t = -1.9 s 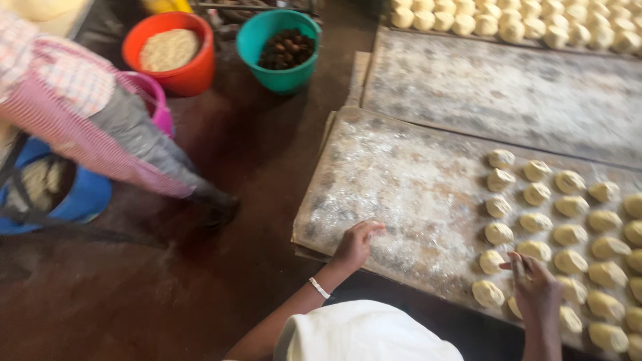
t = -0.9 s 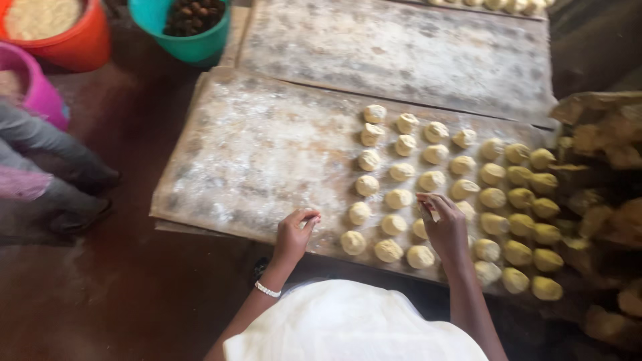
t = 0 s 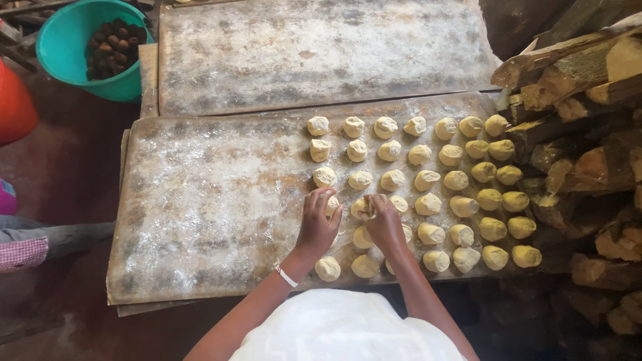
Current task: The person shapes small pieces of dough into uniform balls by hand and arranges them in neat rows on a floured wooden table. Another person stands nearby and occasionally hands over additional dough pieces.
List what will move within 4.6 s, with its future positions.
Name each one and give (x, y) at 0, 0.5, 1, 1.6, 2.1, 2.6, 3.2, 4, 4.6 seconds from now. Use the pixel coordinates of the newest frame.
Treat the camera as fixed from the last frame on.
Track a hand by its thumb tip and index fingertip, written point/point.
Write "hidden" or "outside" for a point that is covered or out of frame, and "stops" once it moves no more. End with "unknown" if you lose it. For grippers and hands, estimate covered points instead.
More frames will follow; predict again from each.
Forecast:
round dough ball: (361, 209) (349, 231) (355, 227) (362, 223) (362, 207) stops
round dough ball: (426, 179) (426, 179) (426, 179) (426, 179) (426, 179) (426, 179) (427, 175) (393, 204) (363, 231)
left hand: (343, 208)/(334, 191) (334, 195)/(365, 205) (342, 209)/(370, 205) (318, 200)/(345, 195) (290, 201)/(299, 192) (294, 202)/(302, 193) (343, 202)/(352, 196) (361, 233)/(374, 213) (330, 207)/(357, 204)
right hand: (363, 214)/(365, 194) (340, 247)/(345, 206) (329, 248)/(346, 192) (352, 233)/(355, 217) (359, 214)/(355, 197) (426, 177)/(433, 166) (429, 175)/(430, 165) (342, 235)/(364, 187) (356, 242)/(355, 222)

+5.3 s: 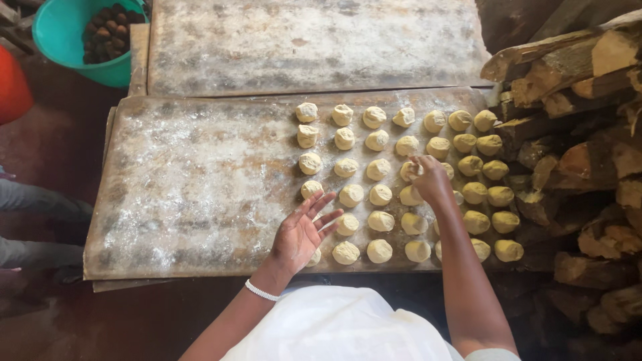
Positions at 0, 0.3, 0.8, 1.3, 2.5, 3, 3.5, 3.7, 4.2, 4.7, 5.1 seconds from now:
round dough ball: (345, 167) (345, 167) (344, 164) (314, 215) (345, 165) (344, 168) stops
round dough ball: (310, 163) (310, 163) (310, 163) (310, 163) (310, 163) (310, 163) (305, 162) (312, 161) (288, 215) stops
left hand: (306, 202)/(323, 191) (297, 196)/(309, 187) (294, 192)/(304, 185) (303, 189)/(328, 187) (280, 191)/(299, 186) (272, 197)/(283, 188) (281, 197)/(291, 190) (276, 198)/(286, 189) (283, 196)/(305, 195) (295, 201)/(313, 193) (283, 200)/(302, 188)
right hand: (411, 176)/(412, 159) (373, 167)/(374, 151) (341, 173)/(347, 162) (325, 201)/(346, 144) (341, 172)/(340, 162) (357, 175)/(339, 160) (311, 170)/(308, 155) (313, 165)/(310, 158) (276, 230)/(276, 169) (268, 231)/(276, 177) (272, 233)/(279, 184)

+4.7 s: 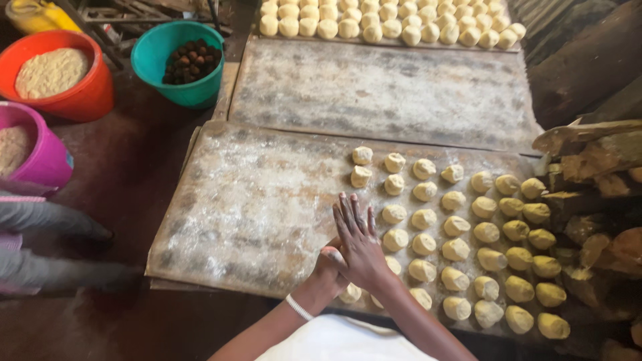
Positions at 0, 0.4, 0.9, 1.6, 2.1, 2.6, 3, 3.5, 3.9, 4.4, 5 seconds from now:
round dough ball: (340, 243) (340, 244) (371, 202) (364, 203) stops
round dough ball: (362, 227) (362, 227) (362, 227) (362, 227) (362, 227) (362, 227) (362, 227) (362, 227) (361, 228) (292, 259) (332, 242)
left hand: (345, 231)/(363, 228) (335, 228)/(353, 220) (314, 207)/(336, 207) (304, 211)/(326, 210) (357, 271)/(364, 250) (355, 272)/(358, 244) (344, 268)/(343, 243) (310, 267)/(310, 259) (265, 259)/(271, 254) (289, 233)/(315, 242) (285, 234)/(317, 230)
right hand: (322, 254)/(338, 206) (325, 256)/(338, 213) (367, 213)/(371, 199) (375, 204)/(376, 191) (403, 245)/(404, 234) (412, 278)/(413, 264) (397, 282)/(399, 270) (362, 248)/(367, 238) (355, 226)/(369, 222) (290, 275)/(298, 249) (258, 266)/(276, 220)

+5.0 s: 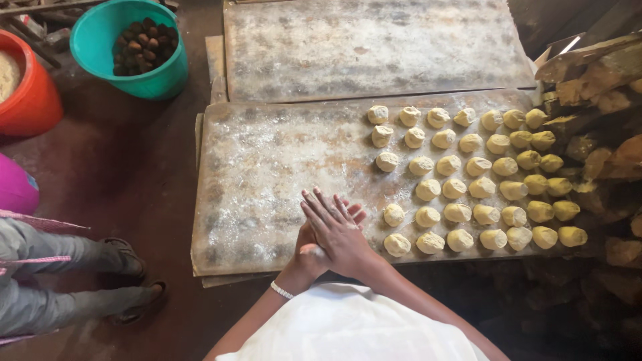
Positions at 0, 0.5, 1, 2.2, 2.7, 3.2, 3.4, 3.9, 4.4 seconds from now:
round dough ball: (358, 210) (381, 192) (388, 191) stops
left hand: (318, 212)/(344, 201) (333, 184)/(353, 181) (336, 192)/(350, 189) (291, 212)/(299, 212) (291, 229)/(293, 223) (259, 230)/(261, 224) (251, 227)/(258, 223) (259, 226)/(258, 218) (259, 220)/(259, 213)
right hand: (300, 249)/(306, 200) (378, 206)/(381, 185) (389, 200)/(386, 180) (418, 198)/(421, 201) (383, 251)/(390, 237) (367, 241)/(372, 233) (361, 233)/(366, 231) (354, 238)/(354, 216) (356, 241)/(358, 226)

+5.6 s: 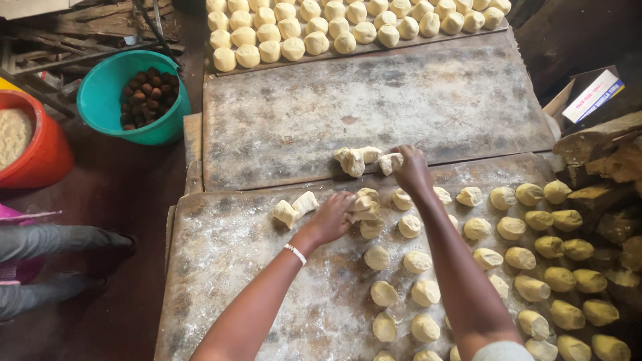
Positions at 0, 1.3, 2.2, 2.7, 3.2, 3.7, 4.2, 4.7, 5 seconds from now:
pale dough piece: (305, 204) (305, 204) (306, 204) (349, 190) (336, 198) (330, 203) stops
pale dough piece: hidden (349, 256) (283, 254) (283, 254) (283, 254) (283, 254) (324, 261) (342, 230) (339, 231)
cut dough chunk: (286, 213) (286, 213) (286, 213) (300, 217) (275, 229) (265, 238) stops
pair of cut dough chunks: (365, 205) hidden (248, 307) stops
left hand: (347, 221)/(356, 193) (291, 290)/(274, 271) (288, 224)/(282, 215) (300, 222)/(303, 209) (282, 238)/(278, 215) (276, 238)/(276, 230) (296, 267)/(309, 264) (289, 279)/(297, 278) (284, 276)/(293, 274)
right hand: (391, 160)/(391, 153) (347, 255)/(345, 248) (313, 209)/(305, 191) (352, 196)/(345, 187) (338, 195)/(336, 183) (330, 203)/(327, 191) (319, 275)/(317, 256) (337, 242)/(336, 227) (338, 235)/(337, 224)

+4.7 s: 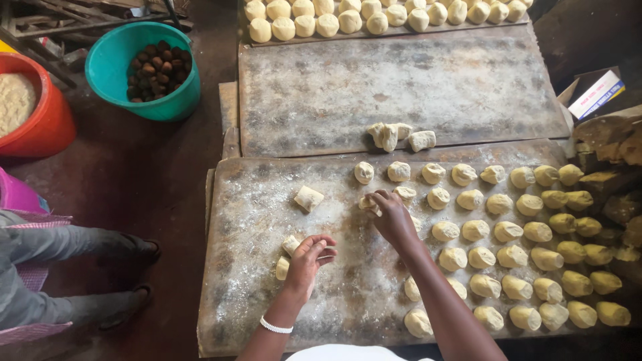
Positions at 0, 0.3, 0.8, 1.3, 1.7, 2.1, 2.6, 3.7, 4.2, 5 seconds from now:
pale dough piece: (421, 140) (421, 140) (421, 140) (421, 140) (414, 146) (364, 218) hidden (376, 237) stops
left hand: (324, 243)/(331, 244) (320, 240)/(328, 240) (363, 180)/(365, 166) (351, 179)/(350, 155) (314, 203)/(314, 188) (347, 206)/(364, 206) (357, 249)/(375, 240) (371, 242)/(373, 225) (366, 240)/(368, 223) (309, 211)/(304, 201)
right hand: (367, 213)/(366, 199) (368, 206)/(368, 196) (364, 204)/(364, 195) (391, 182)/(390, 172) (427, 149)/(417, 136) (365, 226)/(359, 208) (336, 273)/(341, 232) (372, 245)/(375, 227) (372, 237)/(371, 225) (392, 153)/(395, 139)

